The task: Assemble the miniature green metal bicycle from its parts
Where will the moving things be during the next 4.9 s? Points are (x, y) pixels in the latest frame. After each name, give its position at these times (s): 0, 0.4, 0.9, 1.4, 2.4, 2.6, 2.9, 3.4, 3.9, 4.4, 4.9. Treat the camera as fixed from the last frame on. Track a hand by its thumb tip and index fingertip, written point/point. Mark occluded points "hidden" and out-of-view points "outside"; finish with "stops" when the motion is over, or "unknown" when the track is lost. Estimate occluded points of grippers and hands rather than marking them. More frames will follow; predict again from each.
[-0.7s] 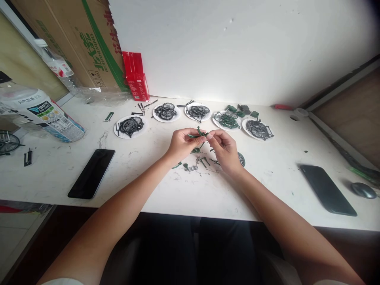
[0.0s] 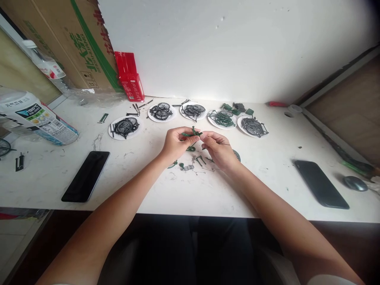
green miniature bicycle frame: (192, 135) (192, 136) (192, 135) (183, 137) (177, 146) stops
small thin screwdriver: (217, 144) (222, 144) (222, 143) (215, 136) (198, 139) (197, 140) stops
left hand: (203, 136)/(199, 132) (204, 138)/(200, 133) (201, 138)/(198, 132) (191, 128)/(191, 129) (184, 140)/(184, 143) (184, 142)/(184, 144) stops
right hand: (202, 136)/(200, 137) (202, 137)/(201, 137) (204, 132)/(201, 137) (214, 127)/(210, 126) (198, 140)/(194, 138) (198, 139)/(194, 138) (196, 140)/(194, 138) (197, 138)/(194, 139) (198, 138)/(194, 138) (197, 139)/(194, 137) (196, 140)/(196, 143)

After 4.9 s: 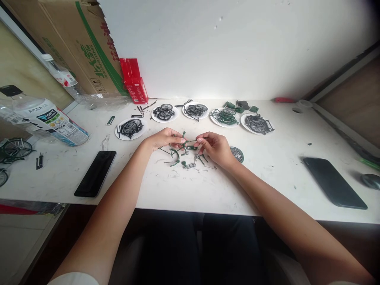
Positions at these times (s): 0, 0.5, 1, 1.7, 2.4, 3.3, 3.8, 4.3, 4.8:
green miniature bicycle frame: (179, 146) (178, 146) (178, 146) (179, 146) (180, 143) (187, 134) stops
small thin screwdriver: (197, 140) (197, 142) (198, 141) (199, 142) (198, 142) (203, 137) stops
left hand: (188, 142)/(187, 143) (187, 142)/(187, 143) (186, 142)/(187, 143) (187, 142)/(187, 143) (187, 141)/(188, 139) (193, 134)/(194, 132) (193, 134)/(195, 130) (188, 134)/(196, 131) (188, 133)/(195, 130)
right hand: (197, 138)/(198, 141) (197, 136)/(200, 148) (196, 139)/(200, 143) (196, 140)/(200, 144) (196, 140)/(198, 144) (202, 132)/(201, 147) (204, 132)/(206, 138) (203, 132)/(207, 139) (202, 131)/(201, 141)

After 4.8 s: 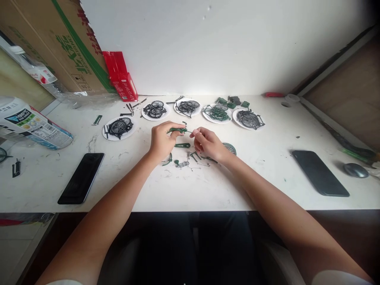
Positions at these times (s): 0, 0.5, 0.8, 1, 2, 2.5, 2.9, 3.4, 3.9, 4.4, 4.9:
right hand: (193, 128)/(192, 138) (190, 133)/(190, 146) (190, 133)/(193, 146) (190, 133)/(195, 144) (191, 132)/(193, 145) (190, 132)/(192, 142) (189, 134)/(189, 139) (190, 134)/(190, 145) (189, 135)/(192, 145) (192, 137)/(197, 135) (193, 134)/(198, 135)

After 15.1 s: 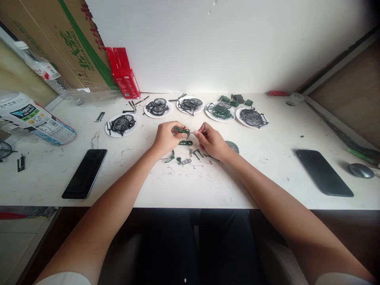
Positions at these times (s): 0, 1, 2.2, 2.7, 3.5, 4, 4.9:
right hand: (194, 131)/(201, 136) (192, 131)/(199, 138) (191, 133)/(194, 143) stops

